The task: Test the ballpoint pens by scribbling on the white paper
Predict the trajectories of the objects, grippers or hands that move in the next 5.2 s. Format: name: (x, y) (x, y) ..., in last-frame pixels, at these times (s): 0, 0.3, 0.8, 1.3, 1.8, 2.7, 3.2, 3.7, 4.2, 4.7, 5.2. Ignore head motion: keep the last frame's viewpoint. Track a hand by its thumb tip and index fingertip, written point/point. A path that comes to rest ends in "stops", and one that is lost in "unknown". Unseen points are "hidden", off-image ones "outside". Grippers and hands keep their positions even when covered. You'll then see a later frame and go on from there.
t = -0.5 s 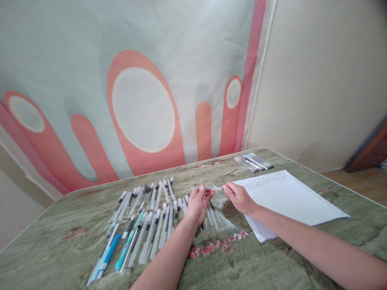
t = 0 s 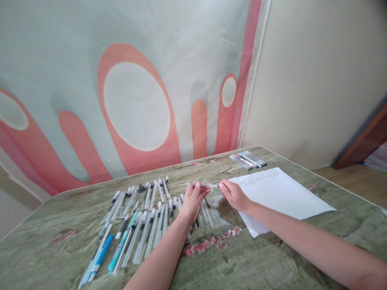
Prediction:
clear pen with dark end: (203, 184) (203, 184) (201, 184) (202, 184) (201, 184) (202, 183) (203, 183) (203, 183) (202, 182) (202, 182) (222, 184)
left hand: (200, 184)/(200, 184) (199, 183)/(199, 183) (199, 183)/(198, 184) (200, 183)/(199, 183) (200, 183)/(199, 183) (199, 183)/(198, 182) (200, 183)/(199, 182) (200, 183)/(199, 182) (200, 183)/(199, 182) (201, 182)/(200, 182) (221, 192)/(225, 193)
right hand: (221, 186)/(223, 192) (221, 185)/(220, 187) (221, 185)/(220, 187) (221, 185)/(219, 188) (221, 185)/(220, 187) (221, 182)/(218, 187) (221, 182)/(221, 192) (220, 184)/(221, 194) (220, 182)/(222, 190) (220, 181)/(225, 190) (221, 182)/(214, 184)

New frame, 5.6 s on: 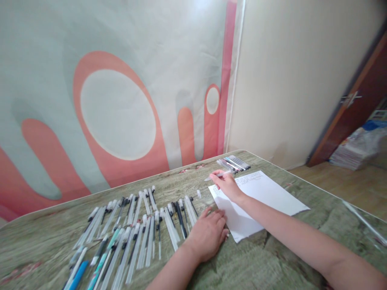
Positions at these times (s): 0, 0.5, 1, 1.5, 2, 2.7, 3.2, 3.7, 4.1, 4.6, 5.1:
clear pen with dark end: (220, 176) (247, 176) (251, 176) (249, 176) (249, 175) (249, 175) (249, 175) (250, 176) (250, 176) (247, 174) (205, 201)
left hand: (228, 233)/(230, 222) (229, 233)/(229, 223) (228, 230)/(230, 221) (228, 229)/(230, 221) (228, 230)/(229, 221) (228, 230)/(230, 221) (227, 230)/(230, 221) (228, 229)/(230, 221) (228, 230)/(230, 221) (228, 232)/(229, 223) (225, 231)/(224, 228)
right hand: (212, 175)/(212, 177) (237, 181)/(238, 181) (243, 179)/(245, 181) (243, 180)/(245, 183) (244, 180)/(245, 182) (244, 180)/(245, 182) (244, 180)/(245, 182) (244, 180)/(245, 182) (245, 180)/(246, 182) (238, 177)/(237, 179) (199, 200)/(195, 198)

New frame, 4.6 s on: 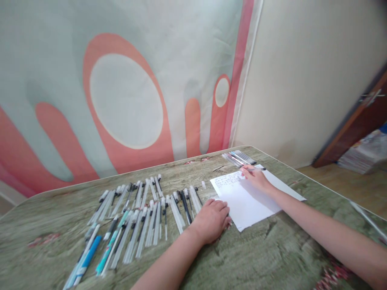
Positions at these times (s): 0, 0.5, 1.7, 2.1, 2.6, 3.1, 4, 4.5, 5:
clear pen with dark end: (252, 168) (209, 190) (220, 185) (221, 185) (221, 186) (221, 206) (217, 201) stops
left hand: (230, 220)/(232, 212) (228, 219)/(226, 216) (207, 191)/(207, 187) (207, 191)/(209, 188) (199, 183)/(201, 185) stops
right hand: (243, 170)/(241, 172) (203, 189)/(199, 187) (209, 187)/(209, 181) (210, 188)/(209, 182) (210, 183)/(207, 180) (210, 199)/(202, 191) (208, 197)/(206, 190) stops

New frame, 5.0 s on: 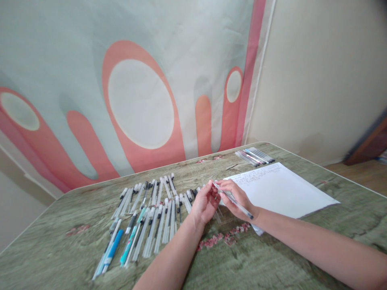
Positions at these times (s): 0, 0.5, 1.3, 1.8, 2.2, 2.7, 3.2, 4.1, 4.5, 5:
clear pen with dark end: (233, 201) (234, 201) (236, 201) (237, 184) (224, 186) (227, 183) (229, 190) (229, 196) (228, 195) (213, 186)
translucent pen cap: hidden hidden hidden (217, 184) (215, 184) (219, 183) (213, 182) (210, 181) (211, 181) (202, 178)
left hand: (211, 183)/(213, 184) (211, 184)/(213, 185) (213, 184)/(214, 185) (211, 180)/(211, 180) (204, 179)/(208, 181) (208, 180)/(209, 181) (213, 182)/(214, 178) (211, 182)/(209, 179) (219, 185)/(211, 178) (210, 181)/(200, 175)
right hand: (224, 197)/(221, 192) (224, 196)/(221, 191) (225, 196)/(222, 191) (228, 181)/(222, 176) (219, 191)/(214, 181) (221, 188)/(218, 178) (223, 194)/(217, 181) (223, 195)/(222, 194) (223, 193)/(221, 191) (227, 195)/(219, 192)

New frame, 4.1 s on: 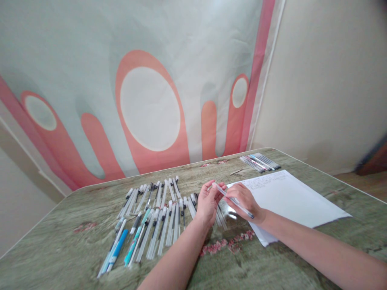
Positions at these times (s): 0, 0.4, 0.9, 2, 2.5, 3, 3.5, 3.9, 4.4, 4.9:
clear pen with dark end: (234, 201) (233, 199) (218, 190) (221, 192) (217, 190) (225, 170) (244, 164) (245, 161) (249, 165) (249, 165)
translucent pen cap: (215, 185) (216, 185) (207, 182) (211, 184) (207, 182) (215, 161) (238, 159) stops
thin ink refill: hidden hidden hidden hidden hidden hidden hidden (221, 211) (221, 211) (216, 200)
left hand: (216, 186)/(214, 183) (224, 189)/(215, 182) (215, 185)/(205, 178) (221, 188)/(209, 180) (216, 186)/(205, 178) (216, 187)/(204, 178) (219, 196)/(218, 187) (205, 191)/(204, 181) (201, 191)/(200, 182) (204, 191)/(203, 183)
right hand: (227, 199)/(227, 198) (228, 198)/(226, 196) (231, 200)/(224, 196) (235, 203)/(227, 200) (228, 198)/(221, 194) (232, 178)/(230, 178) (250, 167)/(251, 169) (247, 167)/(247, 166) (217, 205)/(218, 200) (226, 207)/(223, 200)

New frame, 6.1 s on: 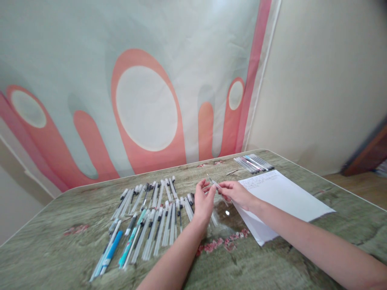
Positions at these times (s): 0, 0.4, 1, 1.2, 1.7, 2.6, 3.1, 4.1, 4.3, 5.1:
clear pen barrel: (221, 194) (227, 190) (240, 167) (240, 168) (230, 178) (197, 181) (198, 183) (202, 184) stops
thin ink refill: (212, 182) (209, 181) (220, 186) (221, 186) (220, 187) hidden hidden hidden hidden hidden
left hand: (213, 186)/(206, 180) (214, 185)/(213, 188) (220, 190)/(221, 189) (221, 191)/(222, 189) (220, 189)/(219, 185) (199, 182)/(199, 181) (201, 183)/(203, 182) (207, 184)/(208, 184) (211, 184)/(211, 187) (213, 186)/(211, 186)
right hand: (218, 190)/(215, 190) (221, 184)/(219, 188) (250, 160)/(244, 165) (247, 160)/(242, 165) (233, 170)/(230, 174) (225, 187)/(218, 187) (222, 187)/(217, 187) stops

